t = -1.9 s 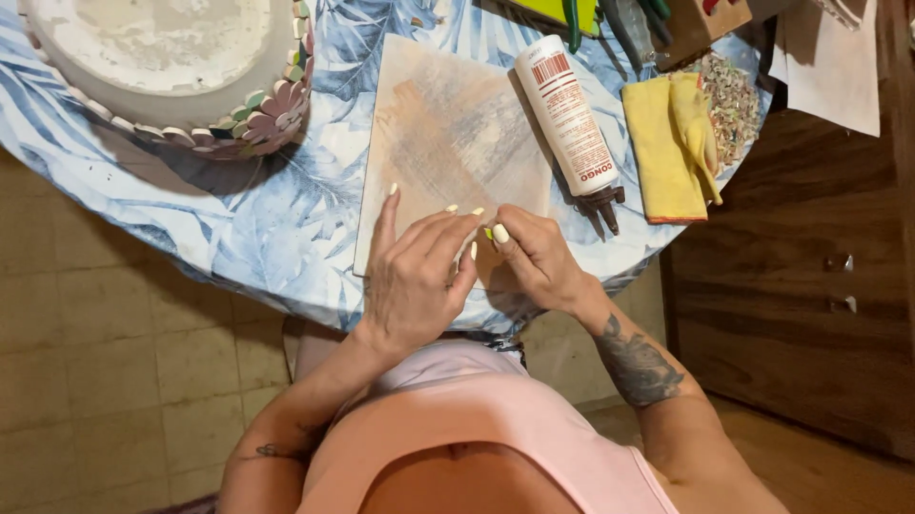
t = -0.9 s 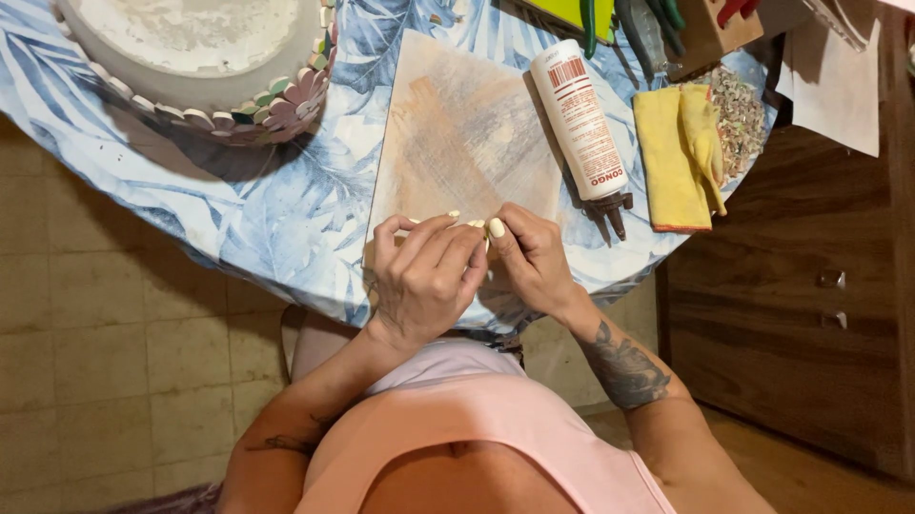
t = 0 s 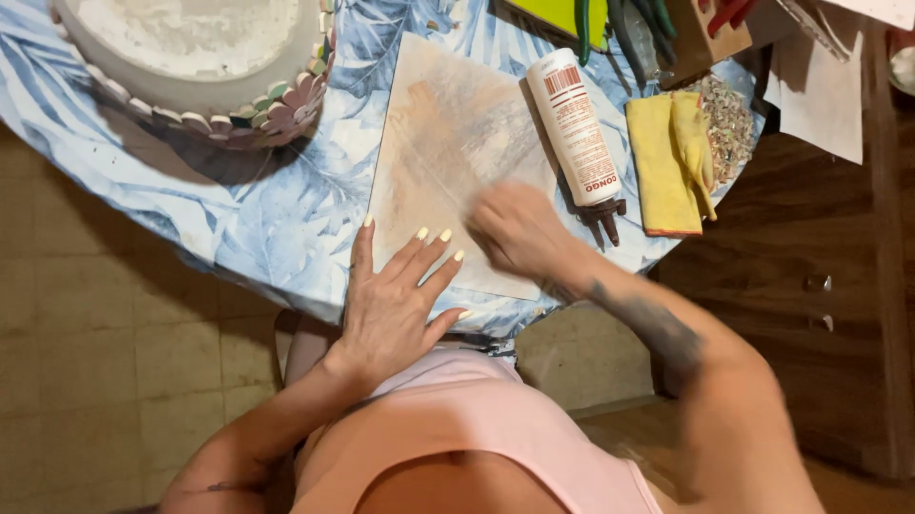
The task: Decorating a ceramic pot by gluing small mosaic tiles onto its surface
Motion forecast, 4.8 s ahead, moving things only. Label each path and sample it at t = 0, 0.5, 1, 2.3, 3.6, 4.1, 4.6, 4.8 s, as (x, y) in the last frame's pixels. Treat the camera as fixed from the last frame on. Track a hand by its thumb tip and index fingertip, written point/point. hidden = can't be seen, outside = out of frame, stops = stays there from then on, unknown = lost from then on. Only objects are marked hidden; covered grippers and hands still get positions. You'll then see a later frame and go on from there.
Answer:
left hand: (466, 309)/(459, 261) (468, 316)/(458, 264) (464, 315)/(457, 262) (462, 314)/(455, 260) (479, 258)/(488, 247) (476, 257)/(483, 245) (472, 257)/(479, 251) (472, 259)/(479, 252)
right hand: (465, 228)/(481, 228) (392, 115)/(406, 121) (449, 217)/(467, 217) (428, 176)/(441, 173) (494, 243)/(494, 266) stops

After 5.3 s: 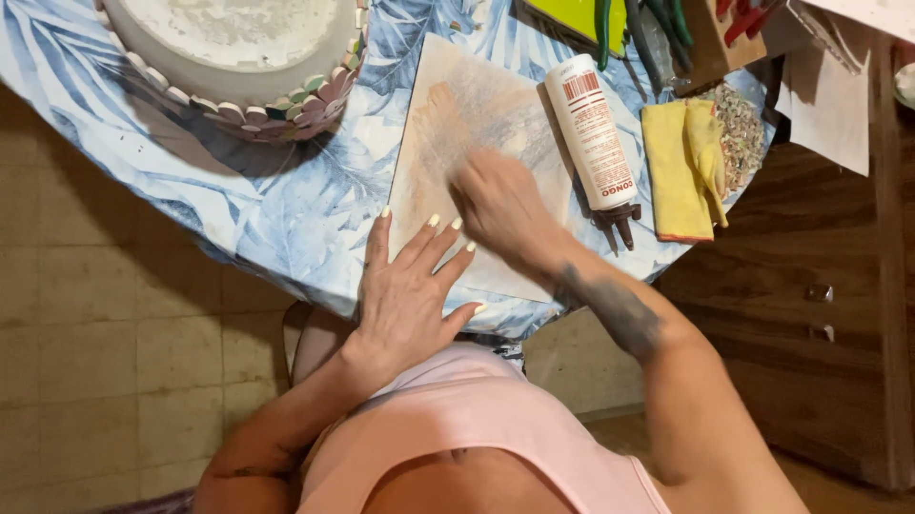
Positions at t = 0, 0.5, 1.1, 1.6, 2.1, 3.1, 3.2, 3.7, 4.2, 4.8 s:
lime-green mosaic tile: hidden hidden hidden hidden (530, 251) (520, 243) (521, 244) (513, 247) (514, 249) (532, 286)
left hand: (480, 304)/(470, 252) (479, 307)/(472, 252) (478, 313)/(469, 252) (480, 316)/(469, 253) (513, 264)/(532, 228) (509, 258)/(522, 233) (507, 257)/(522, 232) (506, 258)/(518, 232) (504, 258)/(522, 235) (521, 289)/(526, 281)
right hand: (451, 181)/(467, 192) (524, 264)/(535, 270) (511, 276)/(522, 277) (458, 206)/(464, 199) (539, 255)/(529, 262) (527, 237)/(522, 269) (531, 236)/(520, 269) (526, 239)/(519, 272) (533, 243)/(517, 276) (540, 281)/(525, 271)

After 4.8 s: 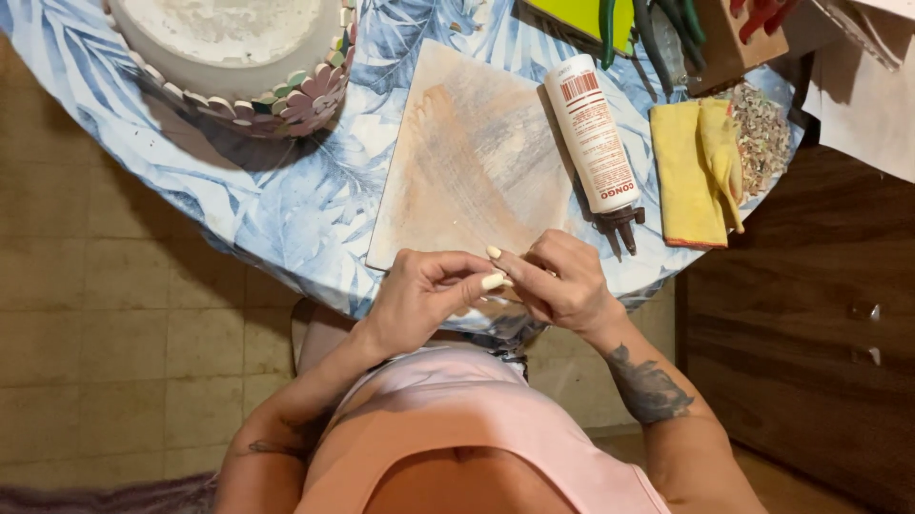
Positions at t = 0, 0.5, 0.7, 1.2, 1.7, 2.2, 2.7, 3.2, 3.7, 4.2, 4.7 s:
white glue bottle with brown nozzle: (593, 143) (592, 136) (597, 133) (764, 190) (758, 200) (757, 200) (641, 121) (600, 127) stops
lime-green mosaic tile: (503, 277) (503, 269) (503, 266) (503, 257) (505, 261) (504, 262) (468, 229) (429, 193) (319, 55) (283, 44) (278, 38)
left hand: (493, 280)/(500, 273) (477, 246)/(488, 242) (479, 236)/(481, 233) (494, 252)/(496, 246) (484, 253)/(499, 252) (499, 256)/(499, 256) (480, 248)/(482, 257) (417, 185)/(420, 208) (357, 149)/(363, 152) (348, 137)/(362, 157) (345, 141)/(363, 165)
right hand: (509, 272)/(496, 262) (587, 173)/(631, 143) (588, 169)/(627, 157) (680, 249)/(763, 163) (655, 262)/(750, 210) (643, 258)/(749, 204) (629, 160)/(669, 118) (437, 187)/(435, 189) (326, 41)/(323, 43) (294, 33)/(291, 35) (283, 24)/(285, 36)

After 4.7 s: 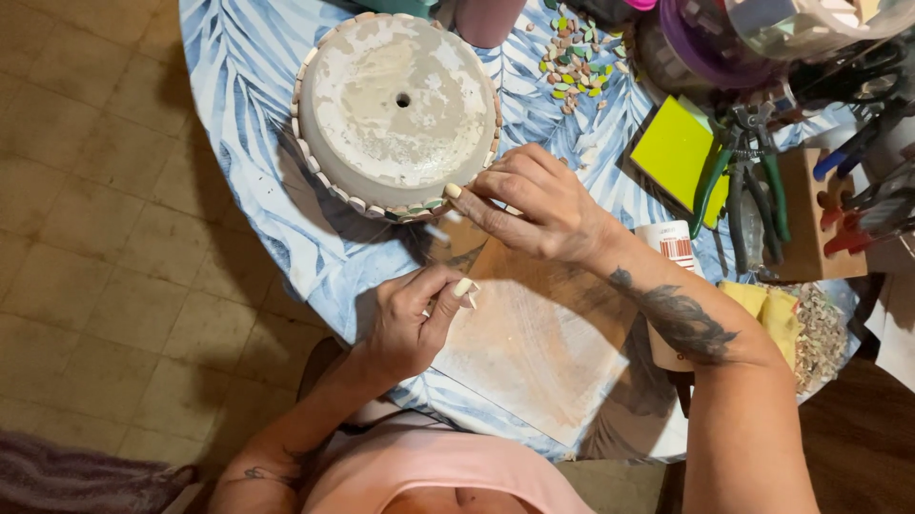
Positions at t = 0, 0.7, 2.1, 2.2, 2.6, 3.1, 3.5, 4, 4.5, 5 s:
left hand: (462, 279)/(466, 298) (454, 286)/(459, 302) (451, 293)/(459, 309) (451, 294)/(459, 310) (450, 297)/(460, 313) (452, 294)/(461, 313) (458, 297)/(464, 315) (480, 322)/(480, 295) (493, 334)/(498, 308) (490, 324)/(491, 295)
right hand: (464, 200)/(456, 199) (461, 211)/(454, 200) (479, 225)/(476, 234) (476, 221)/(473, 232) (488, 200)/(474, 217) (486, 202)/(464, 214) (478, 203)/(481, 226) (554, 132)/(539, 131) (651, 118)/(650, 103) (666, 94)/(657, 82)

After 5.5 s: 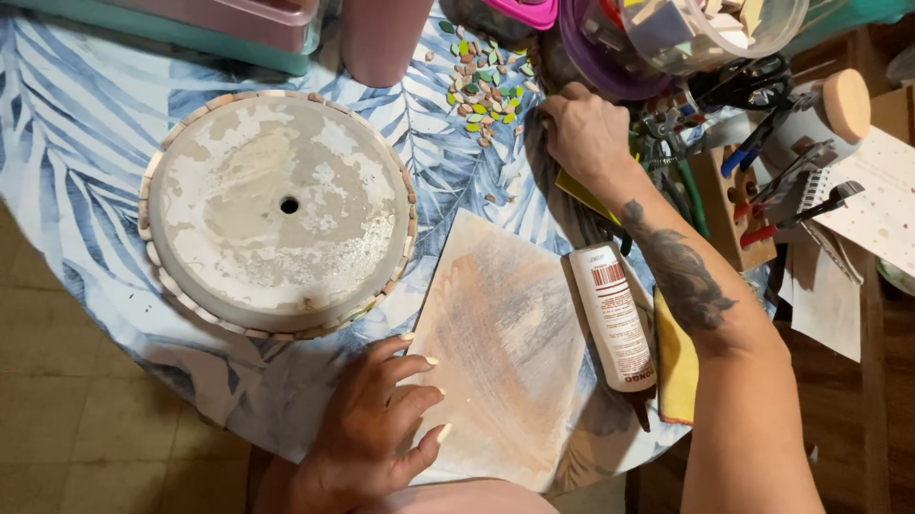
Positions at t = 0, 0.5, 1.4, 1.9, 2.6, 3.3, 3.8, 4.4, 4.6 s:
right hand: (546, 115)/(543, 108) (538, 133)/(535, 124) (537, 97)/(515, 61) (491, 93)/(471, 37) (532, 180)/(489, 152) (496, 179)/(458, 144) (477, 144)/(472, 129) (513, 150)/(510, 135) (527, 150)/(529, 148)

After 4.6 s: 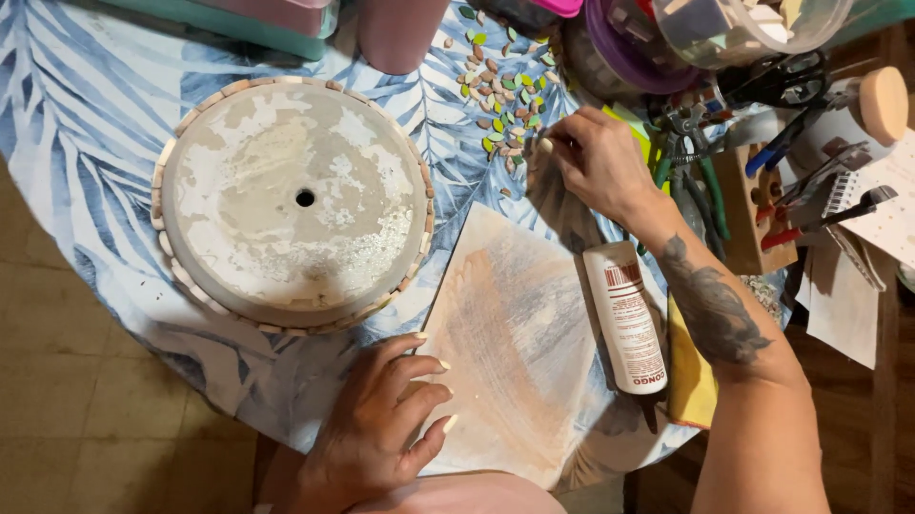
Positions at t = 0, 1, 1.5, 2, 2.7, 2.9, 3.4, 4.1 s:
sea-green mosaic tile: hidden hidden (537, 216) (533, 360) (533, 468) (534, 487) (528, 494) hidden
left hand: (448, 418)/(445, 398) (448, 416)/(447, 398) (451, 426)/(461, 404) (540, 442)/(549, 417) (536, 506)/(555, 500) (534, 513)/(550, 505) (525, 513)/(539, 504) outside/(487, 491)
right hand: (547, 144)/(549, 142) (503, 138)/(504, 136) (538, 206)/(530, 212) (545, 369)/(534, 364) (540, 442)/(522, 451) (541, 469)/(521, 481) (536, 478)/(519, 502) (539, 456)/(552, 460)

